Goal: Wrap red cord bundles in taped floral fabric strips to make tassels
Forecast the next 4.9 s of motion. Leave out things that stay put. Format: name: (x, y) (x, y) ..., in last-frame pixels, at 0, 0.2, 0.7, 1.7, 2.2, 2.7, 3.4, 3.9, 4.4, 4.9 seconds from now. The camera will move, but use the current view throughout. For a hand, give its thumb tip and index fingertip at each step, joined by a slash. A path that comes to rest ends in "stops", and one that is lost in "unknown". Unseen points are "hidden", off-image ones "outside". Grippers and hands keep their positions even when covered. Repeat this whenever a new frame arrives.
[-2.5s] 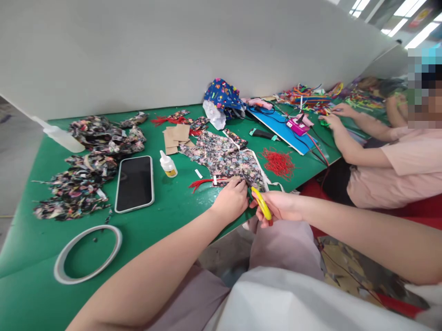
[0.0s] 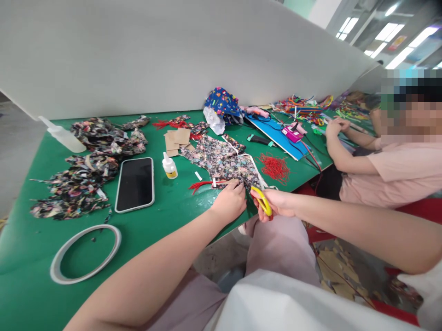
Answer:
yellow and red scissors: (258, 199) (257, 199) (258, 195) (257, 196) (257, 197) (261, 194) (264, 188) (268, 182) (269, 178) (269, 173)
left hand: (248, 201)/(246, 192) (247, 200)/(245, 192) (246, 201)/(246, 191) (247, 200)/(245, 194) (248, 201)/(245, 195) (247, 201)/(245, 193) (248, 200)/(246, 193) (255, 211)/(254, 193) (255, 196)/(247, 185) (254, 193)/(246, 181)
right hand: (252, 189)/(255, 205) (252, 189)/(251, 205) (250, 182)/(251, 203) (250, 188)/(251, 201) (250, 187)/(253, 202) (254, 178)/(258, 203) (254, 180)/(259, 199) (260, 186)/(269, 189) (263, 179)/(270, 185) (264, 180)/(273, 180)

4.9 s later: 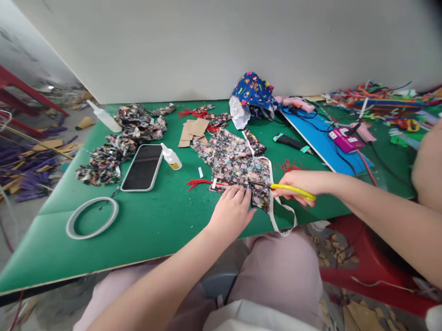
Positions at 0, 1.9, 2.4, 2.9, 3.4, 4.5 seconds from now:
yellow and red scissors: (283, 189) (278, 191) (279, 192) (279, 191) (277, 190) (273, 192)
right hand: (272, 197)/(288, 200) (265, 198)/(281, 192) (266, 198)/(282, 192) (267, 204)/(281, 193) (263, 199)/(280, 193) (254, 196)/(275, 192)

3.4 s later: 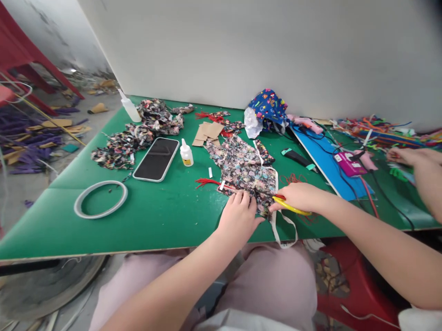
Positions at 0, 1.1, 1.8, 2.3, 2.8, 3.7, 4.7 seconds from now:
yellow and red scissors: (282, 201) (278, 202) (273, 200) (273, 199) (270, 198) (268, 197) (263, 194)
right hand: (268, 207)/(284, 205) (260, 204)/(279, 203) (258, 203)/(279, 196) (257, 204)/(279, 195) (255, 199)/(276, 195) (259, 194)/(272, 194) (249, 199)/(269, 192)

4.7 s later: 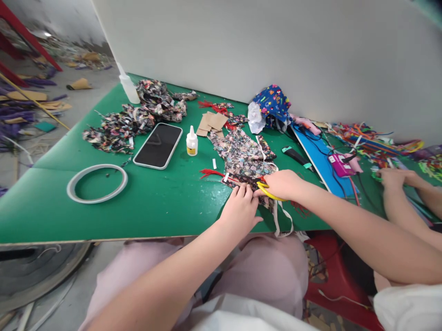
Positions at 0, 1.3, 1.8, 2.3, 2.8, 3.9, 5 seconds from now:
yellow and red scissors: (264, 188) (264, 186) (261, 187) (260, 187) (261, 184) (258, 182) (255, 181)
right hand: (252, 191)/(270, 187) (255, 187)/(272, 183) (254, 187)/(265, 183) (256, 185)/(262, 186) (259, 183)/(264, 180) (254, 181)/(261, 182) (246, 179)/(257, 178)

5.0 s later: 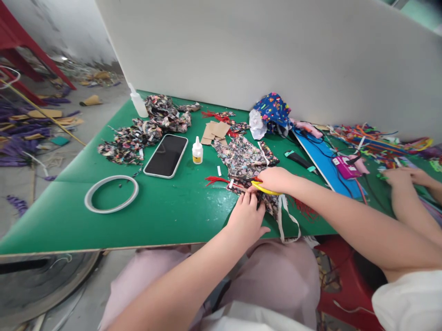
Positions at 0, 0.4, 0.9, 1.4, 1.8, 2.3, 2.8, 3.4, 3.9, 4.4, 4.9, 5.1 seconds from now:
yellow and red scissors: (260, 186) (260, 185) (257, 183) (255, 185) (268, 169) (263, 177) (287, 105) (264, 174) (267, 180) (272, 179) stops
large floral fabric with white trim: (248, 165) (248, 164) (245, 162) (243, 163) (240, 166) (242, 167) (254, 140) (246, 156) (251, 154) stops
floral strip with red cords: (238, 187) (238, 187) (237, 186) (236, 186) (236, 186) (232, 190) (237, 194) (235, 192) (236, 193) (236, 193) (234, 194) (231, 195)
left hand: (270, 230)/(264, 201) (270, 230)/(264, 202) (271, 231)/(264, 200) (270, 231)/(262, 200) (266, 227)/(262, 201) (242, 210)/(241, 190) (228, 206)/(230, 194) (208, 195)/(206, 197) (202, 187)/(204, 184) (219, 197)/(220, 192) stops
right hand: (251, 184)/(261, 183) (253, 186)/(264, 184) (250, 182)/(260, 179) (249, 182)/(259, 182) (262, 172)/(269, 171) (267, 177)/(264, 175) (281, 114)/(287, 110) (265, 176)/(263, 173) (269, 181)/(265, 174) (250, 198)/(248, 187) (247, 200)/(246, 191) (244, 202)/(243, 192)

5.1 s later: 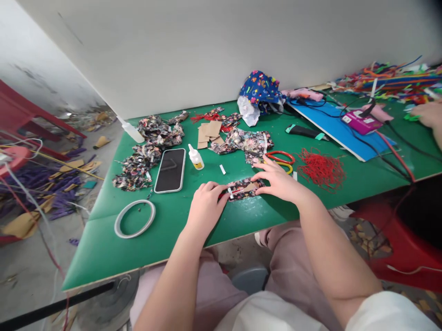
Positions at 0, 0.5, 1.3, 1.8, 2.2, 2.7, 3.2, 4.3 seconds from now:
floral strip with red cords: (241, 189) (236, 200) (239, 199) (238, 200) (238, 199) (238, 200) (236, 197) (202, 208)
small floral fabric piece: (253, 187) (248, 197) (250, 197) (250, 198) (250, 197) (250, 197) (247, 198) (227, 207)
left hand: (229, 193)/(228, 188) (235, 205)/(232, 196) (233, 209)/(231, 194) (234, 208)/(232, 195) (234, 209)/(232, 196) (234, 210)/(231, 198) (232, 209)/(231, 201) (167, 223)/(174, 219)
right hand: (255, 193)/(253, 183) (252, 203)/(247, 192) (255, 201)/(248, 189) (254, 200)/(249, 191) (255, 200)/(247, 191) (256, 200)/(250, 191) (252, 201)/(256, 198) (213, 195)/(220, 192)

